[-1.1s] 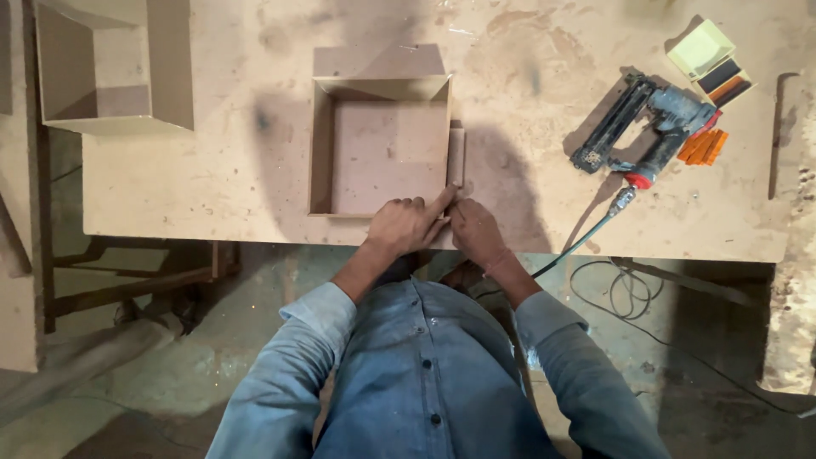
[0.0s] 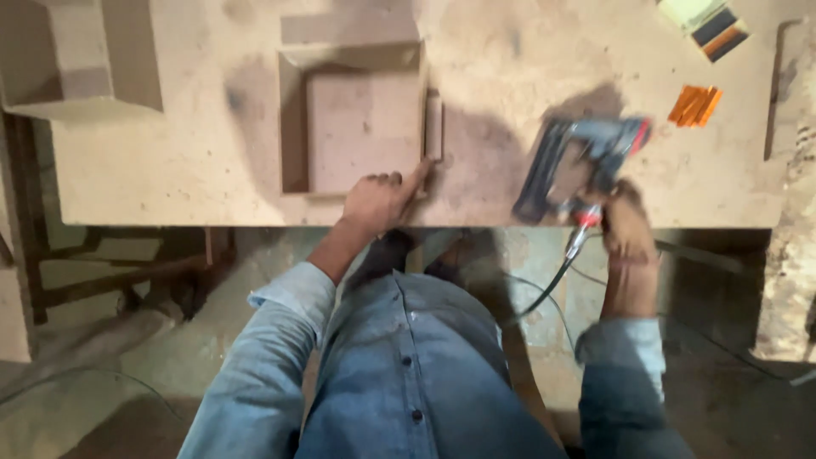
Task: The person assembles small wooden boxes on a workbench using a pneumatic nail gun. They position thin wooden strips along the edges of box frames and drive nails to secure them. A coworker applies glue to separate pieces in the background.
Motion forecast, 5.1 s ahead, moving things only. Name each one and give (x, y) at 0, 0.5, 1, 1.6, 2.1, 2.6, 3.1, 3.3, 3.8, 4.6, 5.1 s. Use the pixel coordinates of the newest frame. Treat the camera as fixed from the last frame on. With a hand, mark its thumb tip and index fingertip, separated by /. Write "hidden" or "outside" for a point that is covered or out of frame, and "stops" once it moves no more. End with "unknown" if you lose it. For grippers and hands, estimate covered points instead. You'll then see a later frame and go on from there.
grey and red pneumatic nail gun: (584, 159) (488, 225) (480, 222) (482, 225) (483, 224) (486, 221) (487, 222) (488, 216) (449, 252) (443, 248) (441, 245)
left hand: (418, 198)/(428, 158) (419, 199)/(429, 161) (416, 199)/(430, 163) (427, 202)/(432, 158) (430, 198)/(435, 158) (413, 163)/(397, 120) (415, 161)/(396, 120) (413, 160)/(395, 121) (418, 238)/(416, 244) (427, 234)/(421, 241) (424, 234)/(421, 235)
right hand: (586, 202)/(592, 193) (492, 236)/(485, 234) (481, 246)/(475, 226) (484, 250)/(479, 233) (483, 251)/(478, 230) (489, 253)/(482, 228) (488, 254)/(481, 229) (490, 250)/(485, 220) (453, 298)/(458, 246) (451, 290)/(453, 241) (448, 293)/(453, 244)

